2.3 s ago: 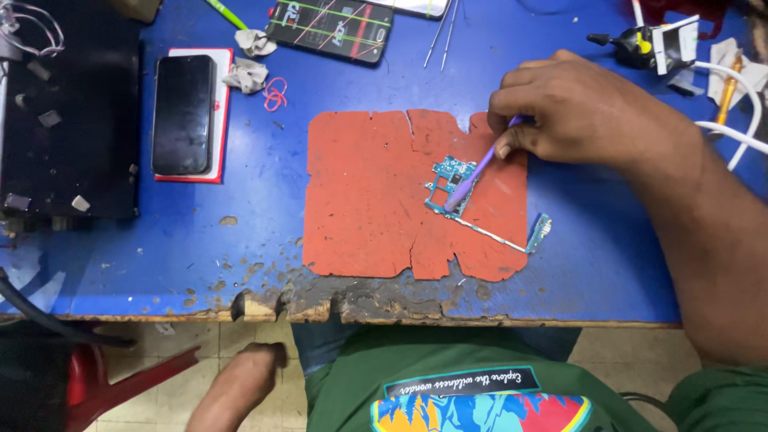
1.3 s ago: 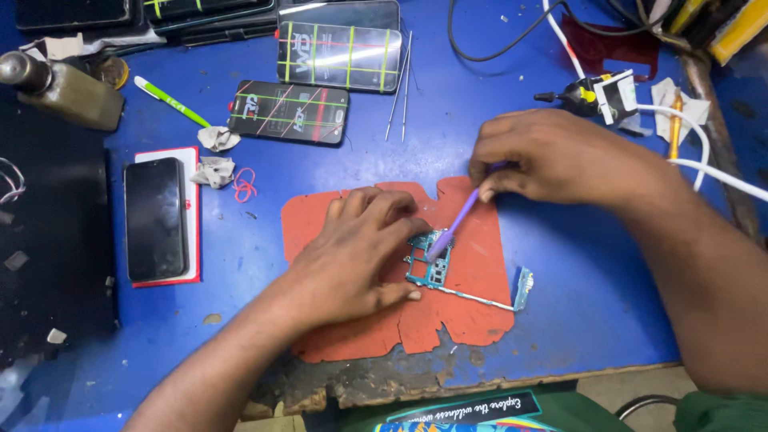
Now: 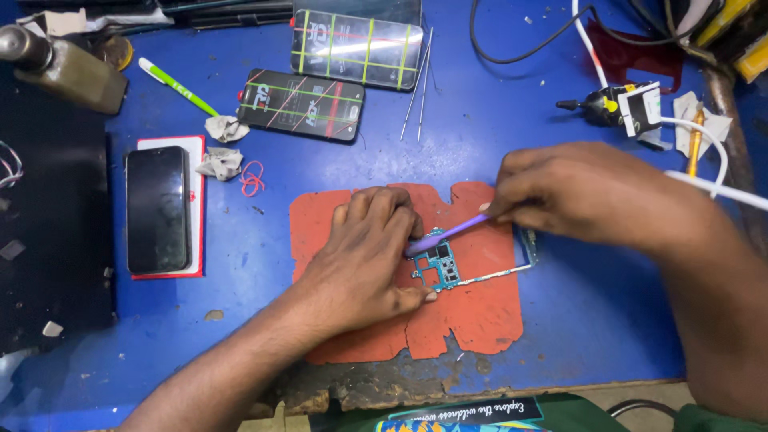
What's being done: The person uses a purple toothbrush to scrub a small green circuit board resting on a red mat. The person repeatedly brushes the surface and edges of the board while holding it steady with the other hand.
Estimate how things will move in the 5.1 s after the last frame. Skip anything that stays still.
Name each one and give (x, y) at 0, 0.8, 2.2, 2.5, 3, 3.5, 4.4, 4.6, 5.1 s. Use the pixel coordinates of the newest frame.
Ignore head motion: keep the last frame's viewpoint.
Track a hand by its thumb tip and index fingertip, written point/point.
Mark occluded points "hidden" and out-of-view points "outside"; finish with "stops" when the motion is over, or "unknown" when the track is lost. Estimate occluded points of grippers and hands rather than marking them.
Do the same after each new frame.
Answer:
purple toothbrush: (463, 227) (480, 197) (470, 221) (464, 242) (484, 216) (473, 232) (457, 249) (472, 226) (457, 253)
left hand: (422, 299)/(411, 228) (415, 297)/(426, 231) stops
right hand: (518, 226)/(498, 209) (515, 171)/(512, 157) (494, 199)/(488, 193) (489, 227)/(484, 209) (497, 204)/(493, 190) (493, 211)/(490, 203) (492, 222)/(480, 216) (490, 207)/(482, 196) (484, 226)/(477, 220)

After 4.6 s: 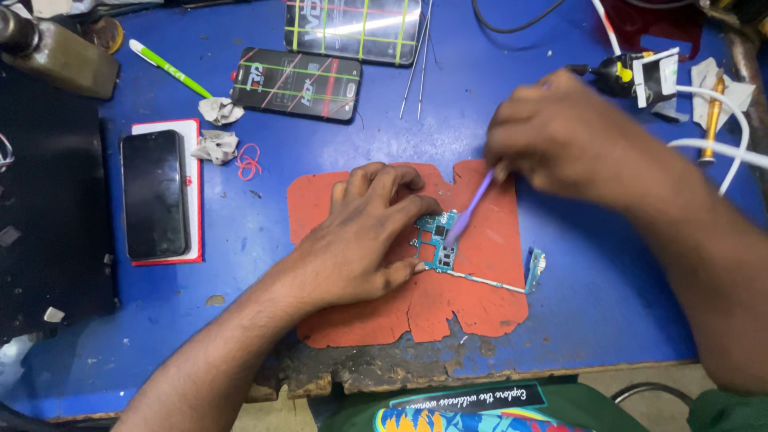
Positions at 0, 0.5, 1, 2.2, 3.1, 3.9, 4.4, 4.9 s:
purple toothbrush: (476, 200) (461, 228) (472, 190) (474, 199) (464, 205) (476, 197) (462, 207) (477, 199)
right hand: (495, 180)/(486, 168) (489, 201)/(481, 194) (494, 173)/(486, 163) (507, 208)/(491, 188) (505, 210)/(490, 187) (505, 208)/(495, 187) stops

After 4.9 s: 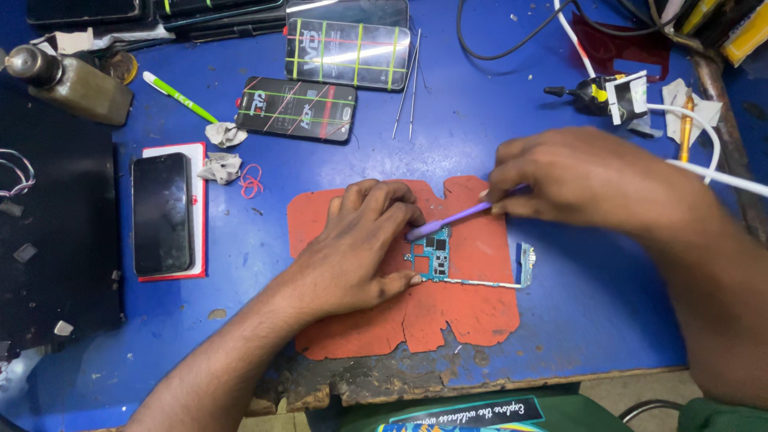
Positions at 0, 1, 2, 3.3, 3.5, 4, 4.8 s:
purple toothbrush: (464, 215) (459, 220) (452, 227) (462, 221) (471, 219) (449, 233) (467, 241)
left hand: (411, 285)/(415, 220) (411, 285)/(415, 220) (411, 285)/(415, 220) (412, 286)/(409, 221) (412, 287)/(404, 225) stops
right hand: (496, 224)/(482, 207) (499, 228)/(485, 209) (491, 232)/(479, 212) (514, 218)/(489, 201) (508, 228)/(490, 211) (506, 229)/(489, 220) (512, 244)/(493, 234)

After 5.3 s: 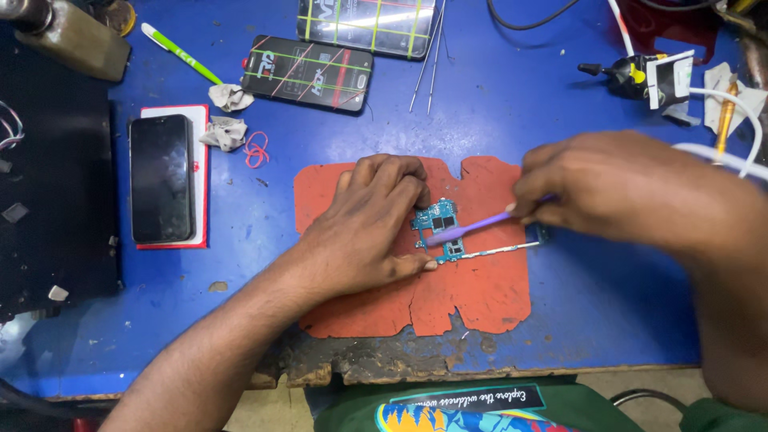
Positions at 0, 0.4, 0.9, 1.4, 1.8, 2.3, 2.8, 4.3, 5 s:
purple toothbrush: (484, 223) (479, 233) (507, 226) (491, 232) (478, 216) (485, 198) (467, 203) (493, 193) (498, 195)
right hand: (538, 225)/(520, 213) (549, 225)/(531, 216) (555, 233)/(535, 216) (549, 231)/(534, 216) (530, 218)/(512, 206) (528, 205)/(515, 191) (523, 204)/(503, 189) (535, 206)/(519, 191) (533, 205)/(517, 190)

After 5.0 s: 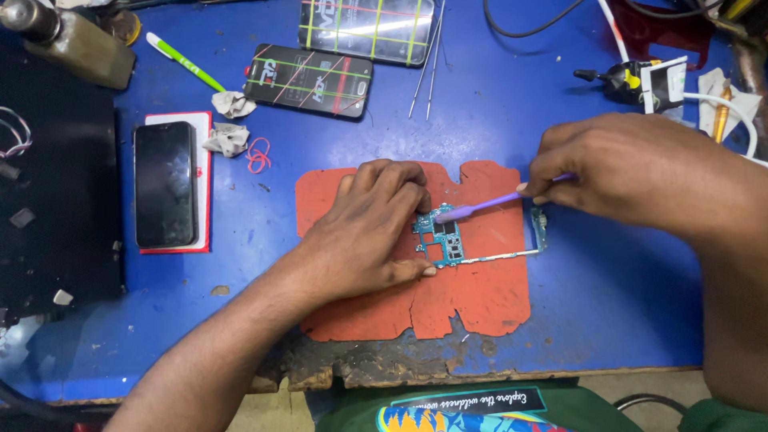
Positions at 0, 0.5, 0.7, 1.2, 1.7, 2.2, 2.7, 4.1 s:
purple toothbrush: (494, 202) (508, 166) (495, 170) (484, 199) (470, 216) (464, 223) (480, 185) (478, 191)
left hand: (425, 275)/(421, 203) (424, 275)/(422, 203) (422, 273)/(428, 200) (418, 274)/(437, 205) stops
right hand: (529, 211)/(513, 196) (567, 152)/(551, 140) (538, 159)/(532, 141) (499, 186)/(503, 171) (498, 200)/(495, 191) (494, 197)/(494, 189) (497, 173)/(495, 166) (494, 180)/(496, 175)

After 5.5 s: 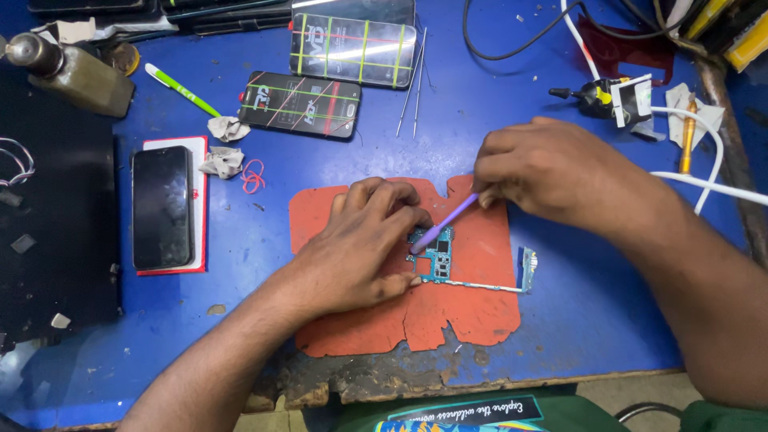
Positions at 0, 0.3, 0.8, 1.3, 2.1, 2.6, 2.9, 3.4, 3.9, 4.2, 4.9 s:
purple toothbrush: (455, 215) (453, 215) (447, 221) (458, 215) (470, 200) (449, 237) (449, 238) (454, 226) (459, 215) (459, 209) (476, 208)
right hand: (481, 205)/(478, 200) (480, 206)/(478, 200) (491, 206)/(479, 202) (492, 199)/(484, 196) (484, 192)/(485, 175) (482, 206)/(475, 198) (477, 205)/(477, 200) (472, 212)/(471, 198) (480, 197)/(476, 189) (482, 195)/(476, 187) (488, 198)/(484, 190)

